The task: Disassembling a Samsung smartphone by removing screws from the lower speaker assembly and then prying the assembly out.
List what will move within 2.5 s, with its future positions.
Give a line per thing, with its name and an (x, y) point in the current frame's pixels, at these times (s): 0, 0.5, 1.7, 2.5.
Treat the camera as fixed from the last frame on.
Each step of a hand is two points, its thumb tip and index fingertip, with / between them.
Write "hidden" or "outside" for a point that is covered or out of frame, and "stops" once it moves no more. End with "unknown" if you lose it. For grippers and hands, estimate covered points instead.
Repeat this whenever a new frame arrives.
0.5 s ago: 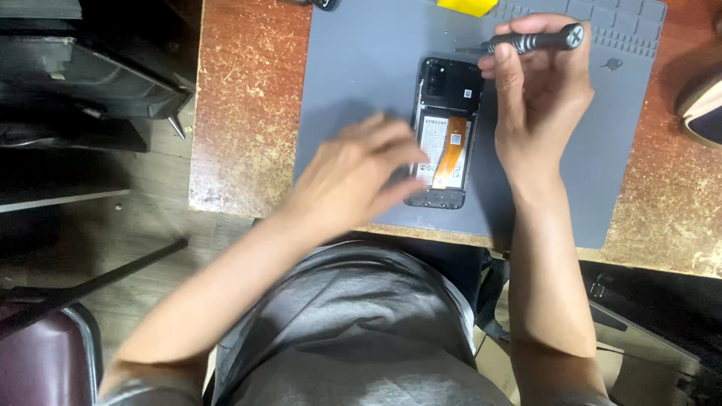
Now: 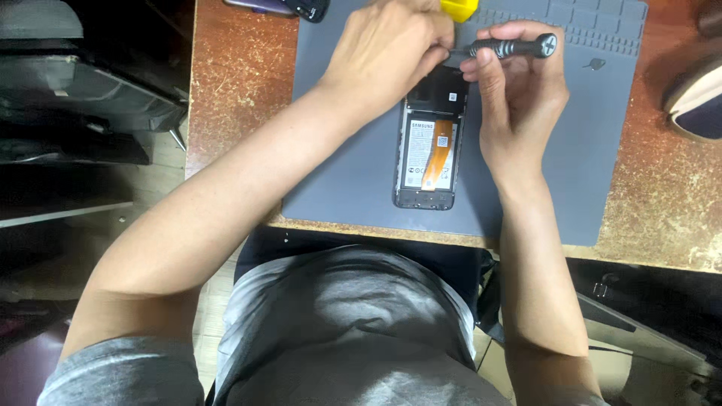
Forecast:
black precision screwdriver: (508, 48) (517, 159) (493, 205) (509, 189)
left hand: (433, 48)/(435, 50) (429, 51)/(429, 48) (432, 85)/(427, 77) (430, 82)/(426, 76)
right hand: (486, 47)/(498, 36) (498, 156)/(503, 146) (480, 207)/(484, 195) (491, 190)/(496, 178)

